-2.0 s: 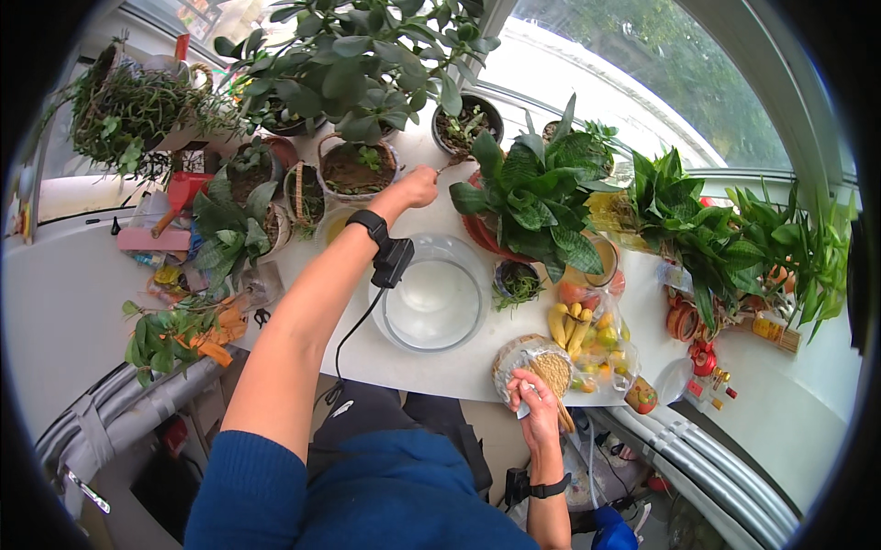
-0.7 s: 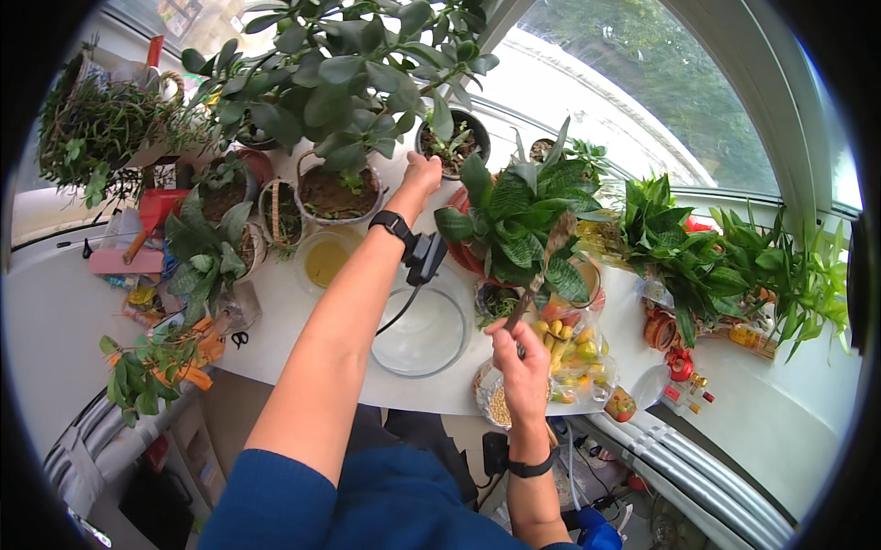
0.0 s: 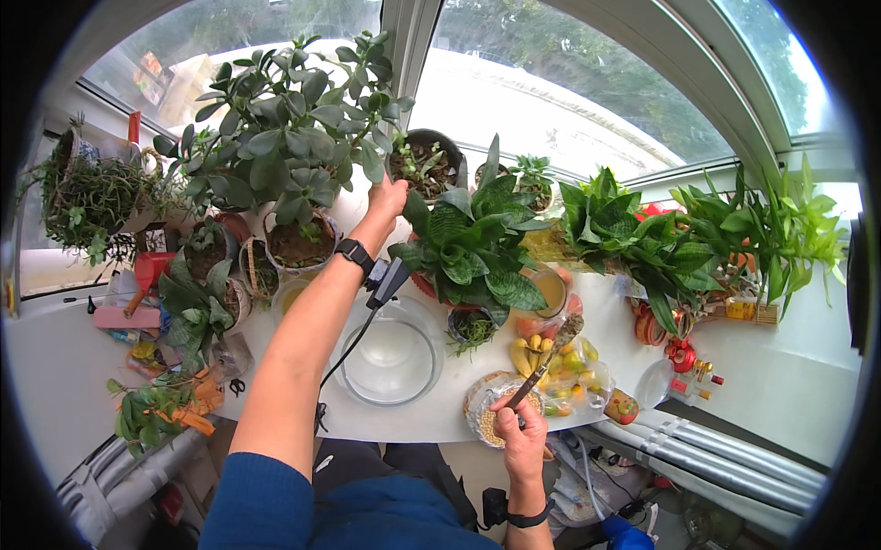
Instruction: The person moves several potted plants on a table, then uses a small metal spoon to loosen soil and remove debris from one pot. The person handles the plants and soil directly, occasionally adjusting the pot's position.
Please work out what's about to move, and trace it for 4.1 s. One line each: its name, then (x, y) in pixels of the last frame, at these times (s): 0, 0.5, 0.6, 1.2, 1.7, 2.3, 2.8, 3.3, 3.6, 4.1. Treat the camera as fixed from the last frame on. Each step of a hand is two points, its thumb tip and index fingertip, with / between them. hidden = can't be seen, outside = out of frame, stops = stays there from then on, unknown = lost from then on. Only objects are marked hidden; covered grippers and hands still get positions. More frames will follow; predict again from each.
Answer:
small black plant pot with seedlings: (425, 165) (471, 132) (445, 181) (318, 464) (329, 430) (327, 418) (322, 429) stops
small metal trowel with brown handle: (541, 370) (547, 421) (545, 439) (432, 493) (351, 475) (334, 451) (355, 461) (357, 457) (359, 458) (348, 452)
pale green succulent leaf cutting: hidden (500, 147) (480, 226) (319, 506) (321, 458) (313, 453) (303, 479) stops
left hand: (403, 187)/(386, 163) (425, 156)/(429, 113) (382, 213)/(393, 156) (295, 477)/(290, 442) (310, 442)/(300, 413) (305, 425)/(296, 396) (330, 432)/(329, 420) (337, 415)/(332, 413) (330, 412)/(328, 409) (330, 436)/(331, 423)
right hand: (498, 409)/(492, 408) (508, 457)/(501, 450) (501, 474)/(497, 471) (441, 533)/(449, 528) (378, 498)/(383, 489) (349, 465)/(356, 462) (372, 482)/(379, 470) (373, 477)/(381, 467) (376, 478)/(383, 467) (365, 471)/(372, 460)

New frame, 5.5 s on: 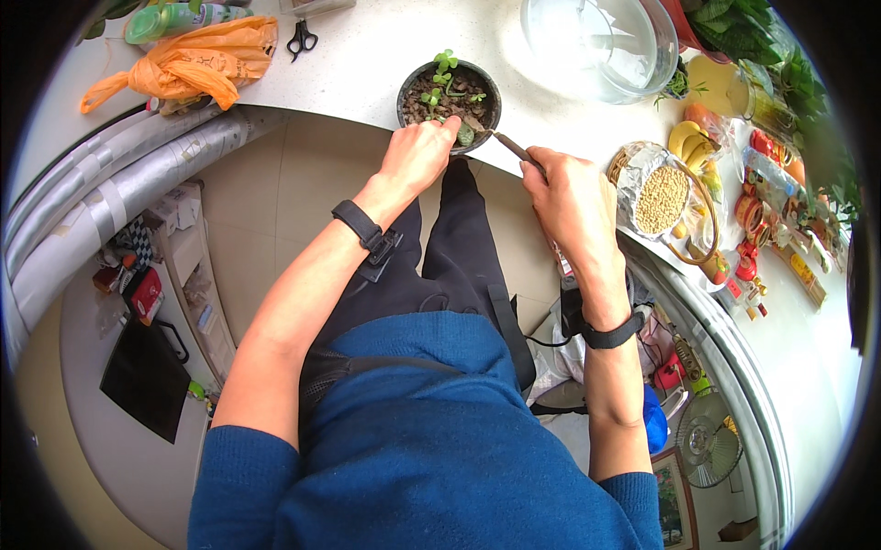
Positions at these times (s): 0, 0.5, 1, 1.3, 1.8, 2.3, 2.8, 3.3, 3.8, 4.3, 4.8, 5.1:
small metal trowel with brown handle: (500, 137) (492, 134) (492, 131) (499, 135) (502, 132) (504, 130) (498, 138) (497, 110) (478, 82) (481, 102) (493, 105) (476, 122)
left hand: (438, 139)/(452, 121) (434, 140)/(442, 125) (434, 137)/(444, 122) (435, 135)/(445, 121) (435, 136)/(446, 119) (438, 134)/(446, 121) (435, 137)/(448, 116) (377, 156)/(400, 134) (324, 191)/(336, 170) (347, 178)/(356, 163) (383, 138)/(386, 117) (394, 131)/(395, 105)
right hand: (527, 169)/(534, 164) (512, 161)/(522, 164) (508, 156)/(517, 158) (518, 165)/(526, 166) (513, 165)/(525, 166) (518, 165)/(523, 152) (513, 172)/(521, 166) (516, 139)/(519, 125) (481, 87)/(481, 78) (480, 104)/(477, 94) (502, 109)/(494, 101) (484, 118)/(476, 119)

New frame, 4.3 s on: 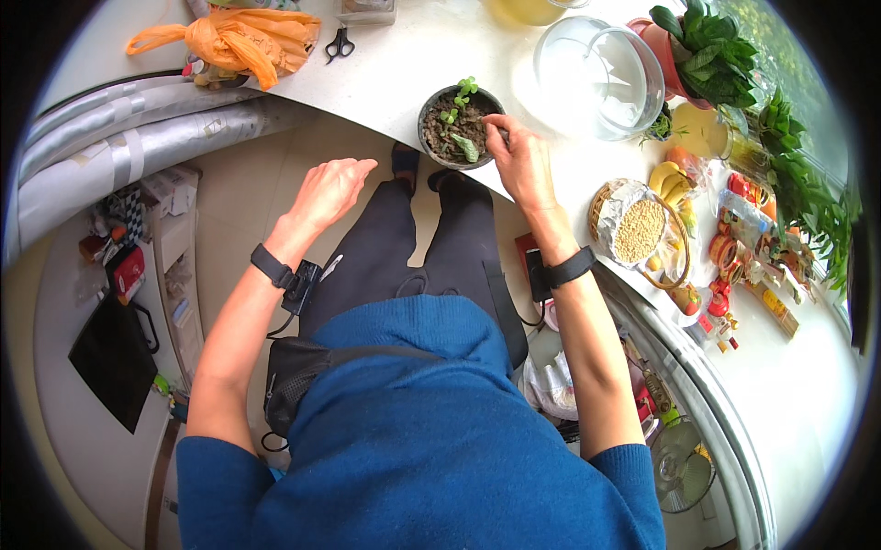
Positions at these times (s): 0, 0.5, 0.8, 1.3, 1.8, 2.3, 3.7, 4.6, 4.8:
small metal trowel with brown handle: (493, 125) (504, 128) (487, 141) (466, 142) (465, 144) (460, 163) (508, 157) (515, 153) (504, 154)
pale green succulent leaf cutting: (465, 147) (465, 147) (465, 147) (465, 147) (465, 147) (465, 147) (465, 147) (455, 134) (439, 130)
left hand: (363, 177)/(372, 165) (399, 147)/(404, 130) (409, 143)/(412, 120) (409, 141)/(412, 119) (409, 142)/(413, 120) (414, 134)/(417, 122) (433, 146)/(426, 140) (447, 132)/(447, 124) (424, 130)/(427, 121)
right hand: (492, 126)/(490, 118) (512, 132)/(505, 125) (495, 138)/(487, 139) (466, 144)/(459, 141) (467, 151)/(460, 142) (470, 182)/(466, 167) (523, 160)/(515, 156) (528, 159)/(521, 152) (513, 163)/(507, 153)

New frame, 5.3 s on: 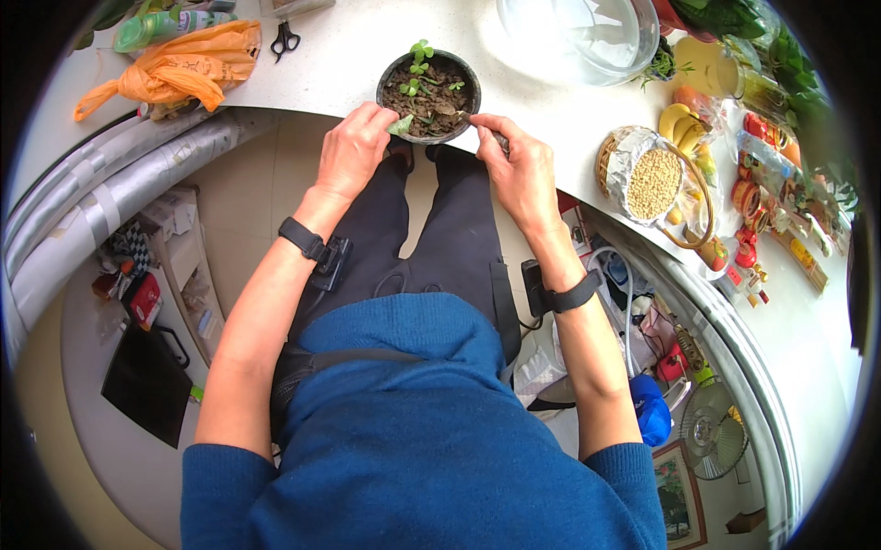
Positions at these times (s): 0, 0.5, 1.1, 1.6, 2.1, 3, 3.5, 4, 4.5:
small metal trowel with brown handle: (472, 121) (475, 129) (481, 125) (477, 128) (480, 127) (462, 136) (479, 121) (469, 124) (465, 137)
pale green succulent leaf cutting: (401, 125) (413, 118) (430, 122) (428, 123) (427, 123) (426, 129) (432, 121) stops
left hand: (383, 132)/(392, 119) (394, 123)/(405, 115) (406, 130)/(424, 121) (407, 129)/(421, 120) (409, 124)/(420, 116) (411, 127)/(426, 114) (415, 136)/(426, 128) unknown
right hand: (481, 133)/(476, 119) (482, 142)/(478, 127) (489, 144)/(484, 126) (485, 147)/(480, 128) (489, 147)/(484, 129) (464, 151)/(463, 134) (482, 149)/(479, 128) (477, 164)/(468, 139) (478, 170)/(465, 152)

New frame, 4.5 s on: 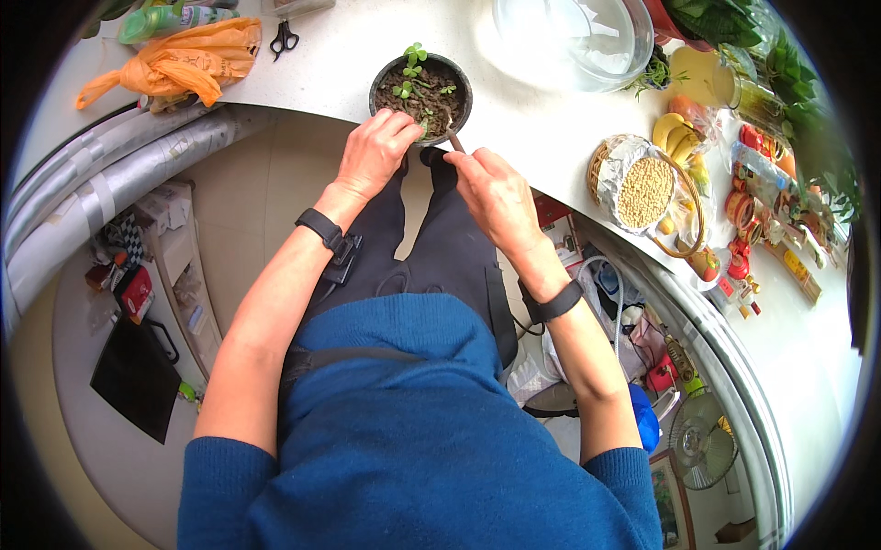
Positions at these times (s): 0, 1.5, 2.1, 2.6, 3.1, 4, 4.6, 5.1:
small metal trowel with brown handle: (454, 140) (459, 128) (448, 107) (446, 84) (439, 79) (459, 123) (465, 116) (431, 119)
left hand: (405, 138)/(416, 131) (383, 115)/(368, 118) stops
right hand: (466, 173)/(454, 155) (466, 155)/(460, 139) (455, 129)/(449, 114) (455, 95)/(452, 85) (446, 84)/(442, 77) (464, 122)/(462, 117) (475, 115)/(472, 112) (435, 118)/(425, 118)

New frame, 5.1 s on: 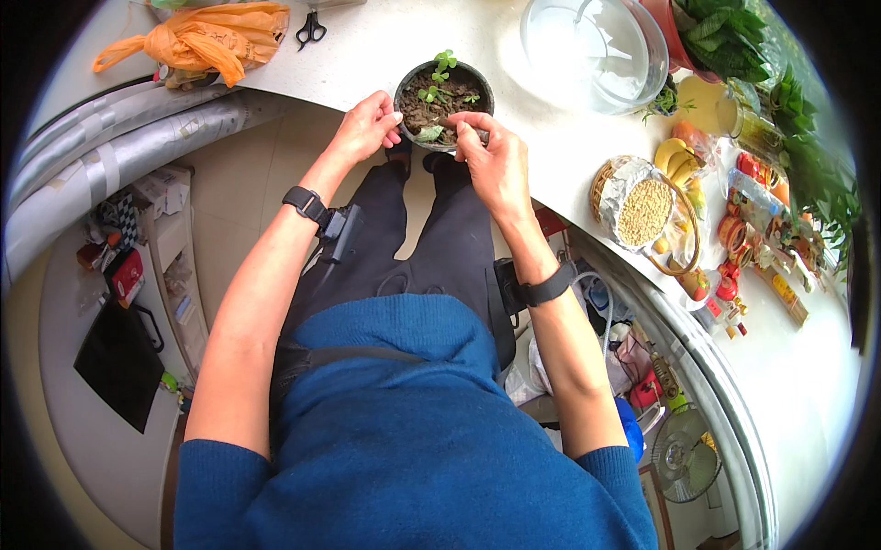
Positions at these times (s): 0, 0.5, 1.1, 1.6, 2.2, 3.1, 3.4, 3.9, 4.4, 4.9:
small black plant pot with seedlings: (443, 106) (444, 105) (445, 105) (471, 79) (477, 65) stops
small metal trowel with brown handle: (453, 125) (442, 146) (472, 148) (498, 136) (509, 115) (495, 130) (463, 121) (452, 116) (455, 119) (465, 113)
pale green succulent leaf cutting: (431, 133) (436, 133) (455, 125) (490, 94) (496, 82) (496, 82) (496, 82) (496, 82) (496, 82) hidden
small green and white packet: hidden hidden hidden hidden hidden (513, 188) (561, 186) (571, 169) (571, 169) hidden
left hand: (400, 114)/(390, 118) (400, 115)/(391, 120) (399, 116)/(394, 98) (436, 105)/(434, 98) (444, 97)/(449, 103) (487, 127)/(490, 135) (461, 127)/(469, 134) (451, 137)/(440, 124) (451, 143)/(442, 132) (463, 137)/(451, 123)
right hand: (458, 124)/(447, 123) (463, 153)/(456, 145) (483, 161)/(476, 148) (507, 148)/(506, 133) (522, 130)/(523, 118) (511, 194)/(519, 139) (574, 160)/(567, 141) (642, 67)/(624, 56) (594, 23)/(593, 32) (496, 67)/(480, 71)

